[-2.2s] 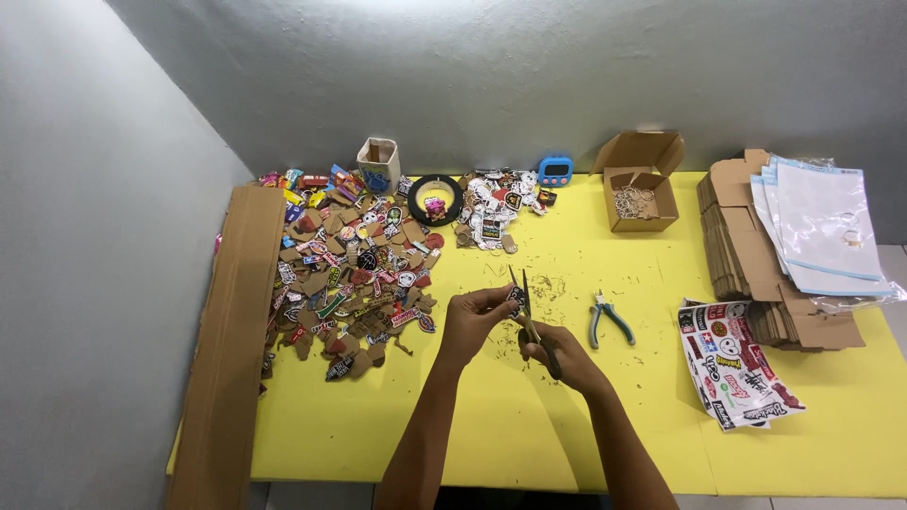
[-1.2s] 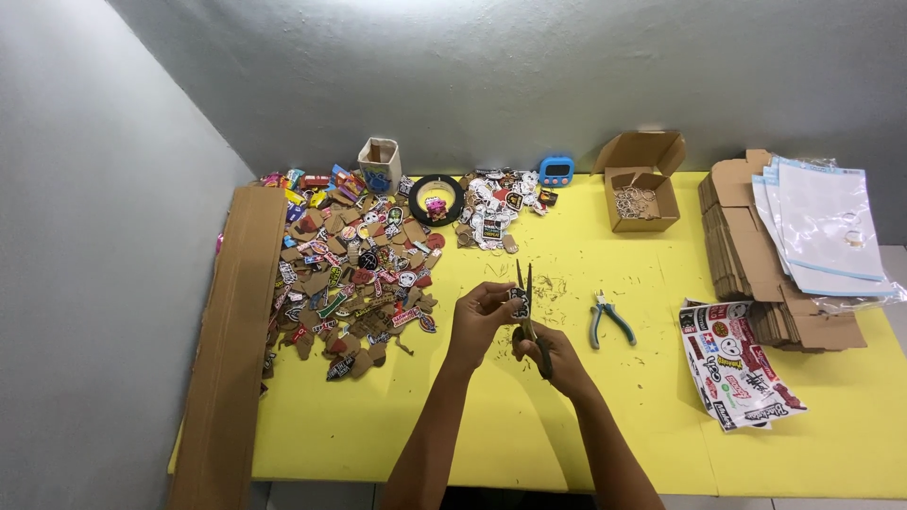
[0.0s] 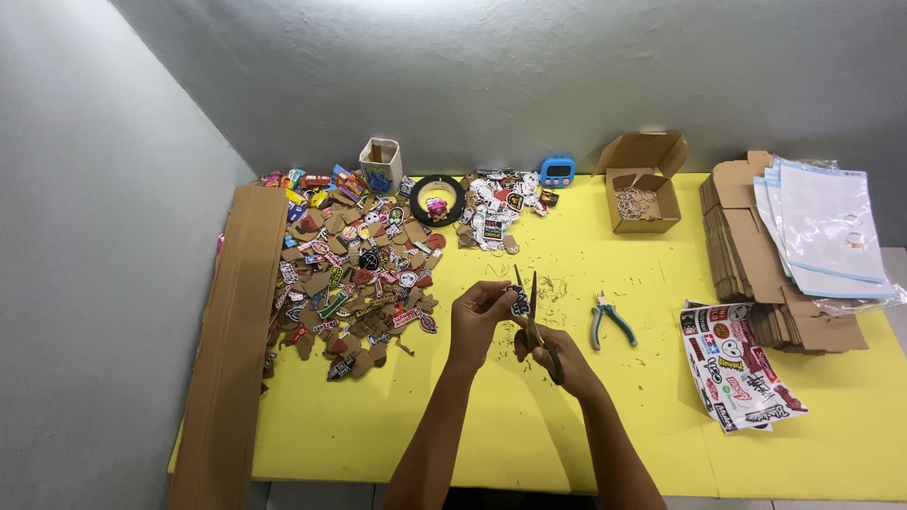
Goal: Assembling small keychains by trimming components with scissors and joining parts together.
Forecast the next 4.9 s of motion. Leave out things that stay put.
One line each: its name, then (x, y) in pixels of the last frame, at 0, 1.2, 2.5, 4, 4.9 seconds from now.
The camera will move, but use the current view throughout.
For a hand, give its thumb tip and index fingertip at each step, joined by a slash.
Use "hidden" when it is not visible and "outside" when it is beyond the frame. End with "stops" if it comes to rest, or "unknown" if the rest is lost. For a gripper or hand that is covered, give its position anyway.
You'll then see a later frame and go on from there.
black-handled scissors: (531, 326) (530, 326) (530, 324) (529, 324) (588, 290)
small black-and-white sticker cutout: (519, 300) (524, 292) (533, 293) (525, 285) (538, 294)
left hand: (514, 295)/(511, 284) (516, 297)/(512, 285) (521, 290)/(517, 282) (509, 282)/(509, 278) (532, 306)/(519, 285)
right hand: (528, 347)/(511, 336) (521, 348)/(516, 352) (522, 341)/(507, 318) (522, 346)/(509, 314) (541, 300)/(554, 288)

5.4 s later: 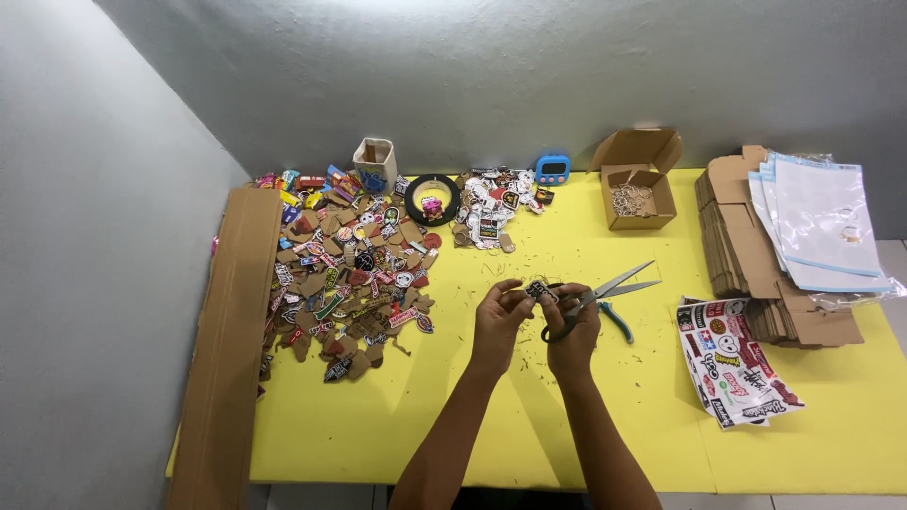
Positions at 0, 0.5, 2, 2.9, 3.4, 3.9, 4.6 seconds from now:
black-handled scissors: (592, 296) (619, 289) (605, 314) (628, 300) (600, 297) (585, 298) (528, 315)
small black-and-white sticker cutout: (539, 290) (571, 283) (552, 295) (575, 287) (548, 287) (538, 294) (507, 291)
left hand: (532, 301)/(521, 283) (526, 310)/(526, 298) (548, 303)/(544, 305) (530, 290)/(534, 304) (542, 298)/(529, 285) (532, 297)/(528, 289) (518, 290)/(517, 281)
right hand: (545, 300)/(562, 294) (575, 288)/(590, 282) (556, 301)/(579, 302) (584, 291)/(599, 290) (553, 295)/(570, 294) (539, 305)/(552, 299) (511, 340)/(504, 327)

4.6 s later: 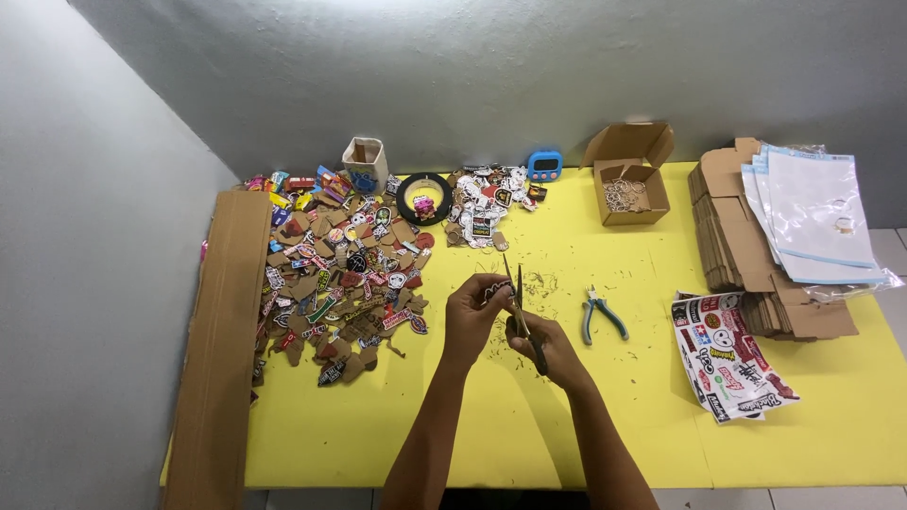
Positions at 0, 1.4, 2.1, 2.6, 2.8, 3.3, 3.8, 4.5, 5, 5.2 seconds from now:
right hand: (503, 340)/(496, 327) (513, 335)/(506, 319) (506, 341)/(504, 341) (505, 341)/(508, 345) (507, 341)/(508, 344) (509, 336)/(500, 329) (515, 339)/(506, 337) (515, 341)/(505, 313) stops

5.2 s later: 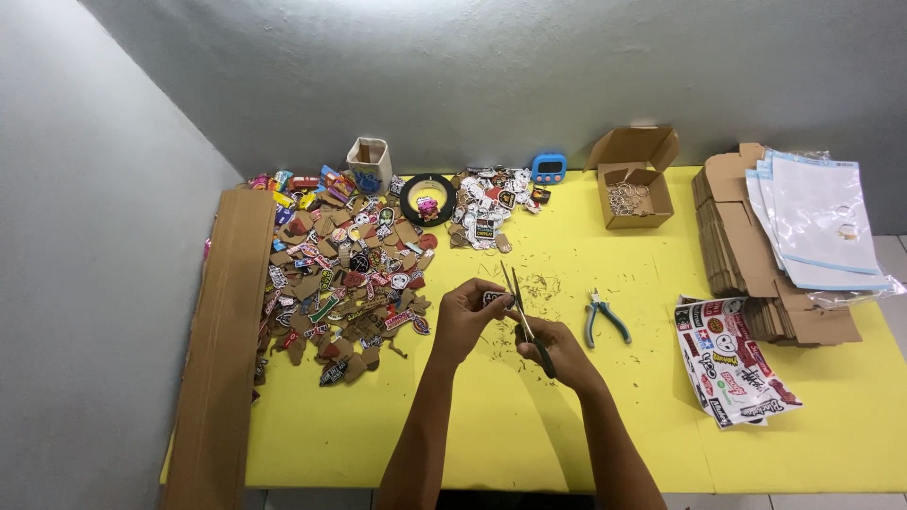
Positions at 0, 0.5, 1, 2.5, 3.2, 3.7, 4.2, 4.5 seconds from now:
black-handled scissors: (522, 319) (519, 321) (520, 320) (634, 286) (637, 296) stops
small black-and-white sticker cutout: (496, 299) (490, 298) (492, 295) (464, 295) (473, 293) (482, 300) (486, 304) (488, 304)
left hand: (506, 300)/(500, 291) (504, 302)/(491, 290) (504, 300)/(497, 286) (467, 292)/(467, 285) (473, 295)/(471, 284) (482, 302)/(474, 298) stops
right hand: (513, 345)/(506, 317) (514, 351)/(507, 320) (510, 346)/(507, 339) (627, 318)/(646, 297) (609, 314)/(619, 305) (534, 313)/(540, 312) (508, 299)/(509, 296) (507, 297)/(510, 299)

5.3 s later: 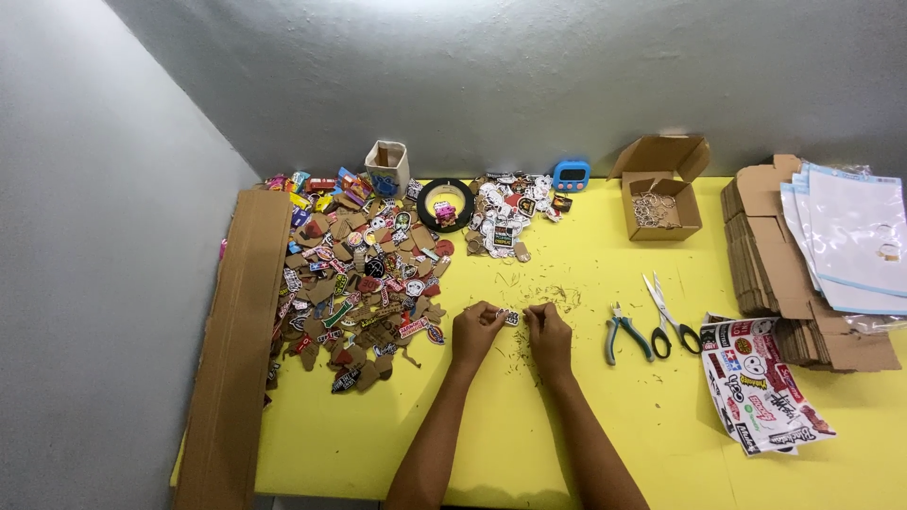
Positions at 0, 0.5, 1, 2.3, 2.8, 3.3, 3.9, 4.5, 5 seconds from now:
left hand: (505, 316)/(498, 314) (506, 317)/(498, 314) (514, 320)/(507, 308) (516, 309)/(520, 305) (518, 311)/(522, 310) (523, 315)/(528, 315) (527, 317)/(530, 314) stops
right hand: (526, 309)/(530, 313) (523, 311)/(530, 313) (521, 321)/(526, 324) (532, 317)/(530, 320) (532, 318)/(529, 321) (536, 318)/(532, 320) (541, 317)/(538, 319) (541, 319)/(538, 320) (548, 320)/(544, 321)

